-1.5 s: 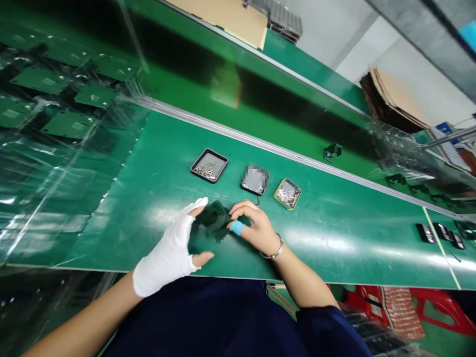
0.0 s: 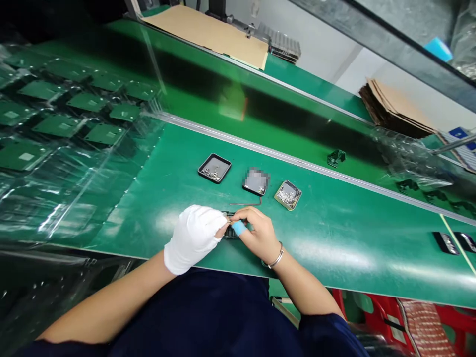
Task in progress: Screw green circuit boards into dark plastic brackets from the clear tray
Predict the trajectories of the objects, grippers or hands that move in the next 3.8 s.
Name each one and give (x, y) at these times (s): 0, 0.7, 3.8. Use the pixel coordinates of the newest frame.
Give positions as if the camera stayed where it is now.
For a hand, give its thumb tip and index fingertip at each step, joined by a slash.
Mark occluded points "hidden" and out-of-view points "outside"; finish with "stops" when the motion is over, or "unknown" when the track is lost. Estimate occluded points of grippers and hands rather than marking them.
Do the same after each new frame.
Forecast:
green circuit board with dark plastic bracket: (231, 227) (230, 225) (221, 230)
left hand: (226, 218)/(223, 223) (226, 217)/(232, 211) (204, 210)/(216, 207)
right hand: (238, 219)/(231, 220) (236, 218)/(233, 219) (218, 242)/(211, 208)

